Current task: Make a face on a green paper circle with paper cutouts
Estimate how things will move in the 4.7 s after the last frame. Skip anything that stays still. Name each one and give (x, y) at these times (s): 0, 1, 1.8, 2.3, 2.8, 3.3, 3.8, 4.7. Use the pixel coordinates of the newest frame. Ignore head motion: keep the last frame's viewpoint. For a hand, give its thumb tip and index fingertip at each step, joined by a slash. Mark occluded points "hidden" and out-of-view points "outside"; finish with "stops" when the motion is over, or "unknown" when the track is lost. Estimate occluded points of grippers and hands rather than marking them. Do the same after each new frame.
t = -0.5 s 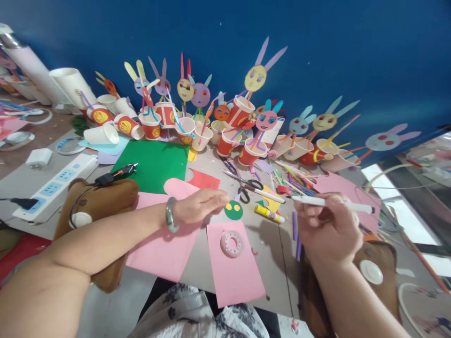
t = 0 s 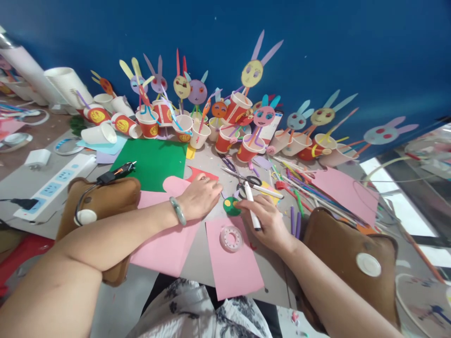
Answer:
white marker pen: (252, 206) (250, 208) (271, 203) (264, 207) (259, 211) stops
left hand: (219, 193)/(216, 197) (222, 230)/(229, 214) (221, 230)/(227, 214) (221, 231)/(227, 213) (222, 229)/(228, 211) (221, 228)/(224, 213) stops
right hand: (246, 211)/(238, 207) (247, 216)/(236, 208) (267, 201)/(258, 186) (247, 204)/(247, 206) (245, 208)/(245, 209) (242, 209)/(243, 209) (241, 208)/(242, 209) (242, 210)/(246, 210)

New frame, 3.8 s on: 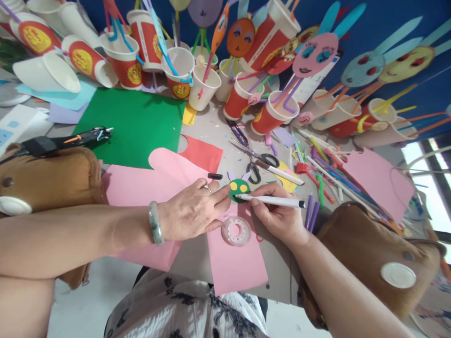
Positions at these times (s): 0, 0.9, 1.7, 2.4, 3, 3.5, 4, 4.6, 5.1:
white marker pen: (271, 200) (275, 201) (280, 196) (274, 203) (271, 201) (270, 201) (298, 197) (296, 194) (278, 198)
right hand: (251, 196)/(252, 197) (253, 198)/(258, 199) (258, 194)/(263, 199) (255, 198)/(259, 201) (252, 196)/(256, 200) (251, 196)/(255, 199) (278, 189)/(281, 192) (275, 186)/(278, 190) (258, 192)/(264, 196)

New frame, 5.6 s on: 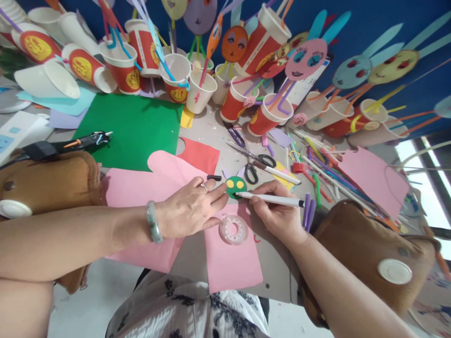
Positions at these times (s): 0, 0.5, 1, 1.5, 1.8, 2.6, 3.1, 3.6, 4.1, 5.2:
white marker pen: (270, 199) (272, 198) (270, 198) (271, 200) (271, 199) (266, 200) (270, 199) (272, 199) (273, 200) (300, 199)
right hand: (251, 194)/(256, 197) (253, 194)/(259, 197) (252, 194)/(257, 197) (252, 195)/(257, 199) (254, 195)/(258, 199) (250, 196)/(253, 198) (252, 196)/(257, 198) (253, 195)/(257, 196) (253, 195)/(258, 197) (277, 187)/(282, 188)

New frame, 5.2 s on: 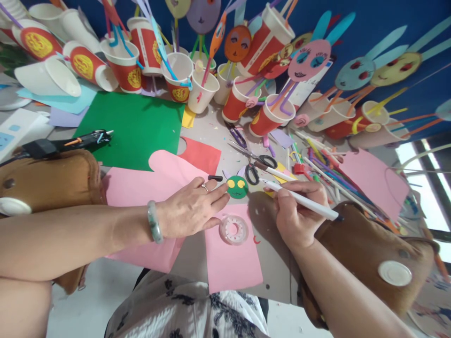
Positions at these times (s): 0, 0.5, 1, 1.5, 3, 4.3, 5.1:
white marker pen: (302, 200) (294, 198) (288, 197) (269, 197) (268, 195) (268, 196) (268, 203)
left hand: (220, 217)/(225, 197) (220, 217)/(226, 197) (223, 219)/(226, 198) (223, 221)/(228, 198) (223, 219)/(228, 198) (221, 208)/(226, 198) (222, 211)/(228, 198)

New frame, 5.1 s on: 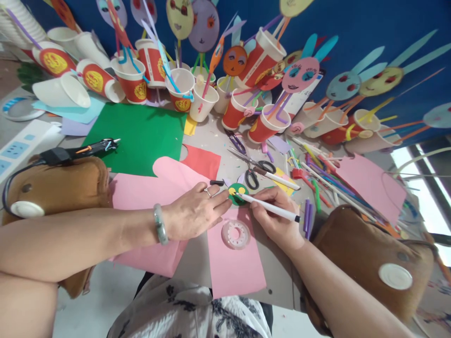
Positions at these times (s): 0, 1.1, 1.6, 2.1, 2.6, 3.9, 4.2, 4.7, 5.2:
right hand: (254, 200)/(257, 201) (247, 204)/(250, 203) (246, 204)/(249, 203) (246, 204)/(249, 203) (247, 203)/(250, 202) (263, 198)/(267, 203) (259, 200)/(264, 205) (257, 199)/(262, 204) (256, 199)/(260, 204)

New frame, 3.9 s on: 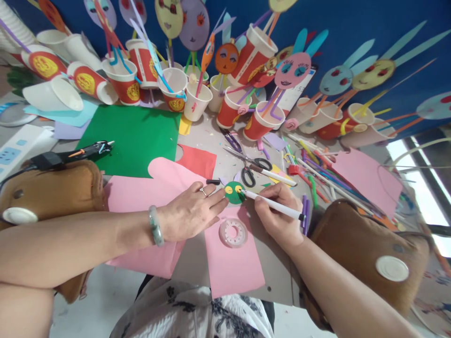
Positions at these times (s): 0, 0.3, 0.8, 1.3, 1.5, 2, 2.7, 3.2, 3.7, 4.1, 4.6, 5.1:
white marker pen: (272, 204) (270, 205) (267, 204) (267, 204) (267, 204) (270, 203) (272, 204) (271, 206) (258, 207) (257, 207) (263, 208) (261, 207)
right hand: (259, 196)/(263, 200) (256, 198)/(260, 202) (253, 197)/(258, 202) (252, 197)/(257, 201) (253, 197)/(257, 201) (256, 196)/(260, 201) (258, 198)/(262, 202) (255, 196)/(258, 198) (244, 202)/(247, 202) (244, 203)/(246, 202) (249, 201)/(252, 203) (248, 202)/(251, 203)

